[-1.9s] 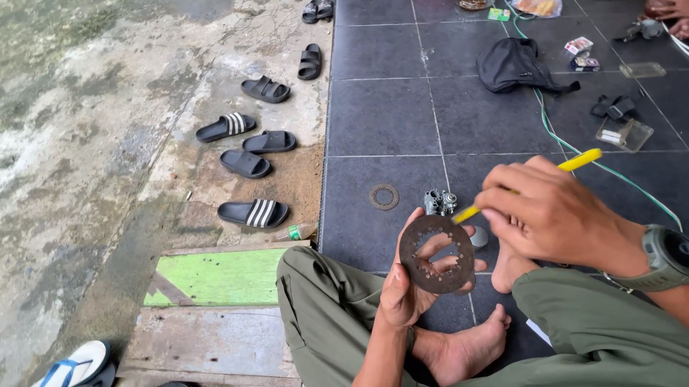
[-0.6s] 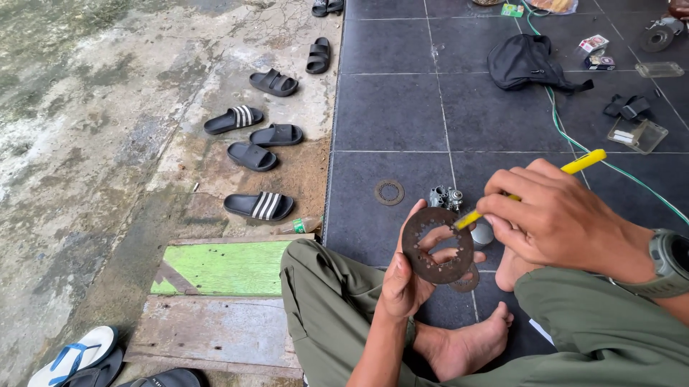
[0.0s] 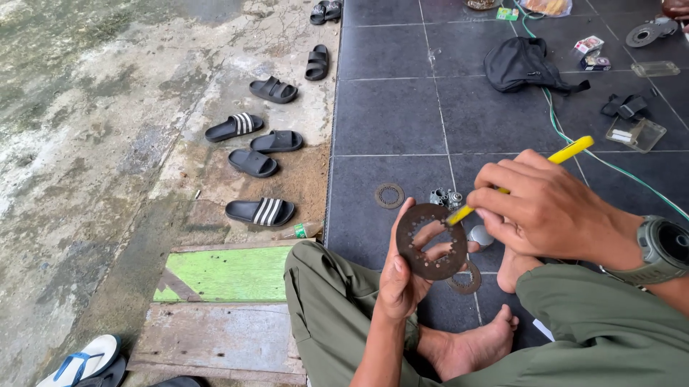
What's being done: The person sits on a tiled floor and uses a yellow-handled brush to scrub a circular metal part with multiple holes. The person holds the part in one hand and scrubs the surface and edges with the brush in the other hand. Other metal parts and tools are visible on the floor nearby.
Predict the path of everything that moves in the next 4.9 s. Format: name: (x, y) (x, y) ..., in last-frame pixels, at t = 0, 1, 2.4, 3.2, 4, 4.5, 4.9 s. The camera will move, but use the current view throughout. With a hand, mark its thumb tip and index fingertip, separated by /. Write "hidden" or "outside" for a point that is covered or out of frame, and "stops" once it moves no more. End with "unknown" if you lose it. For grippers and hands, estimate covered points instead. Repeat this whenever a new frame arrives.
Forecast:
large rusty toothed metal ring plate: (432, 242) (419, 243) (405, 241) (419, 245) (415, 245) (416, 242) (423, 248)
yellow-handled brush: (518, 182) (484, 206) (482, 200) (503, 199) (496, 198) (498, 207) (505, 198)
left hand: (399, 260)/(411, 201) (387, 264)/(400, 204) (376, 268)/(386, 203) (389, 271)/(400, 205) (388, 272)/(394, 205) (390, 269)/(392, 205) (395, 276)/(399, 211)
right hand: (483, 205)/(476, 206) (456, 237)/(454, 237) (451, 228)/(445, 225) (468, 222)/(466, 224) (461, 222)/(456, 220) (460, 227)/(460, 229) (470, 210)/(470, 211)

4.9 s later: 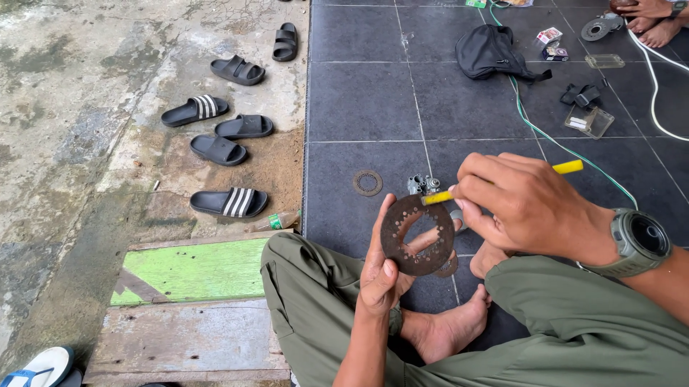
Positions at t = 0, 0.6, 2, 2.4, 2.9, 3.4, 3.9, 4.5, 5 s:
large rusty toothed metal ring plate: (418, 235) (434, 236) (430, 239) (425, 235) (423, 234) (425, 233) (429, 231) (422, 231) (424, 229)
yellow-handled brush: (500, 183) (476, 198) (462, 200) (462, 197) (459, 192) (455, 196) (457, 193) (461, 185) (449, 210)
left hand: (391, 265)/(390, 198) (414, 271)/(408, 202) (415, 273)/(406, 207) (414, 274)/(405, 206) (418, 276)/(404, 204) (419, 270)/(405, 202) (424, 266)/(409, 203) (415, 268)/(405, 201) (423, 260)/(408, 198)
right hand: (464, 196)/(464, 197) (453, 201)/(454, 200) (442, 206)/(440, 204) (441, 208)/(440, 204) (440, 200)/(427, 190) (427, 209)/(418, 197) (430, 204)/(420, 194) (431, 193)/(425, 182) (420, 219)/(409, 209)

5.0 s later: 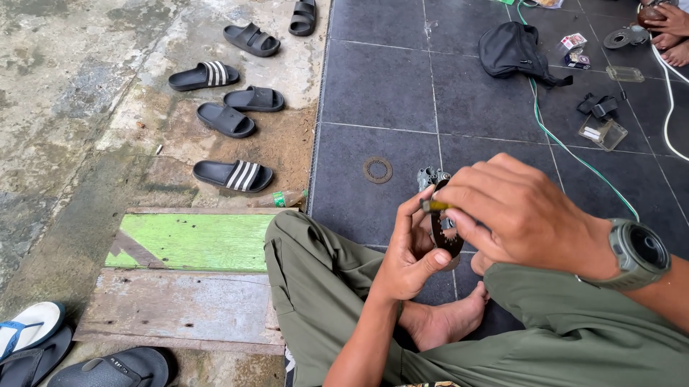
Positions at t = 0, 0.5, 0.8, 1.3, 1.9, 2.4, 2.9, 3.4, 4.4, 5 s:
yellow-handled brush: (480, 204) (489, 183) (488, 185) (478, 191) (488, 174) (475, 185) (487, 170) (476, 187) (485, 179) (480, 184)
left hand: (444, 253)/(433, 189) (444, 265)/(432, 194) (440, 260)/(431, 196) (433, 253)/(429, 190) (428, 255)/(431, 194) (426, 250)/(431, 192) (423, 249)/(430, 192) (419, 243)/(431, 187) (394, 228)/(433, 185) (402, 228)/(432, 192)
right hand: (448, 211)/(438, 199) (460, 189)/(451, 177) (456, 193)/(446, 181) (445, 213)/(436, 200) (460, 191)/(448, 185) (455, 207)/(439, 201) (457, 187)/(447, 179) (446, 209)/(431, 202) (457, 202)/(437, 191) (452, 202)/(434, 196)

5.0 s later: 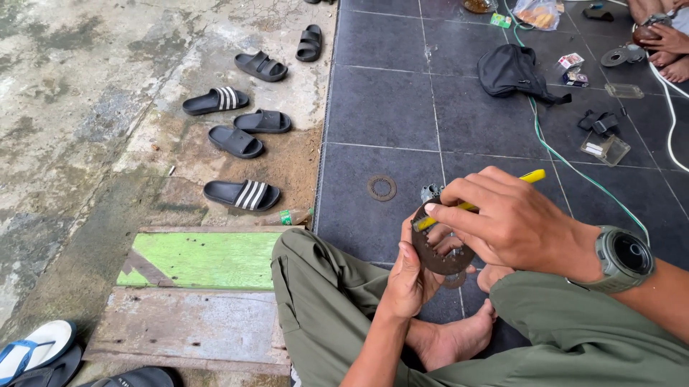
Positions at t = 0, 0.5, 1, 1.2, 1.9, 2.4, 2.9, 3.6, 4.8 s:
yellow-handled brush: (479, 200) (492, 185) (479, 194) (489, 185) (481, 199) (492, 184) (478, 204) (480, 203) (492, 193)
left hand: (405, 243)/(434, 208) (405, 246)/(428, 206) (413, 249)/(430, 203) (414, 250)/(430, 201) (419, 252)/(434, 204) (410, 250)/(427, 203) (422, 251)/(432, 208) (419, 252)/(430, 202) (412, 250)/(424, 202)
right hand: (452, 218)/(435, 212) (459, 198)/(448, 190) (450, 215)/(434, 206) (455, 205)/(442, 200) (446, 223)/(431, 212) (456, 202)/(446, 197) (442, 229)/(428, 220) (443, 225)/(430, 215) (451, 208)/(441, 199)

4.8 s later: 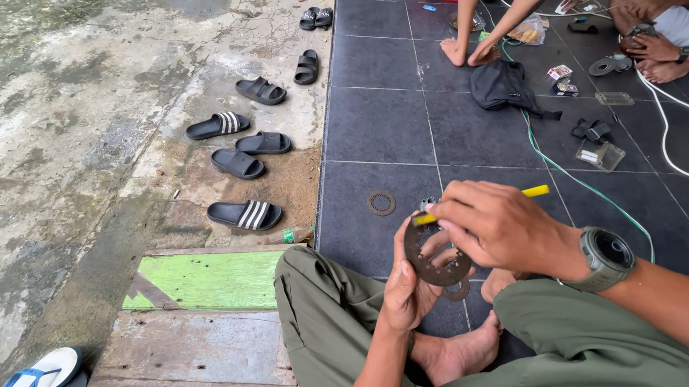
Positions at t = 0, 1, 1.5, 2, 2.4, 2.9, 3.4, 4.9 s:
yellow-handled brush: (480, 205) (476, 213) (473, 213) (475, 214) (465, 226) (481, 206) (472, 220) (470, 226)
right hand: (443, 221)/(433, 213) (438, 231)/(425, 219) (440, 231)/(427, 223) (437, 231)/(425, 221) (436, 245)/(419, 240) (444, 217)/(430, 208) (436, 235)/(447, 240) (436, 244)/(441, 245)

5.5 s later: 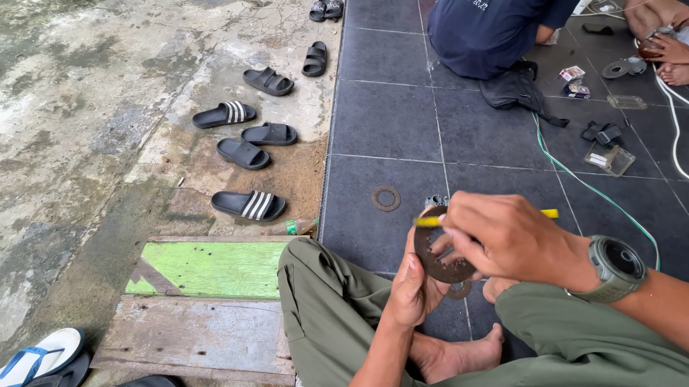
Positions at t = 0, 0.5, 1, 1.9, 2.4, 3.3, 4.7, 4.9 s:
yellow-handled brush: (486, 218) (474, 226) (479, 216) (485, 208) (474, 226) (479, 187) (476, 190) (472, 190)
right hand: (448, 228)/(455, 230) (439, 243)/(443, 248) (443, 228)/(448, 229) (455, 220)/(448, 222) (439, 241)/(441, 239) (446, 214)/(440, 207) (441, 220)/(435, 212) (448, 218)/(434, 211)

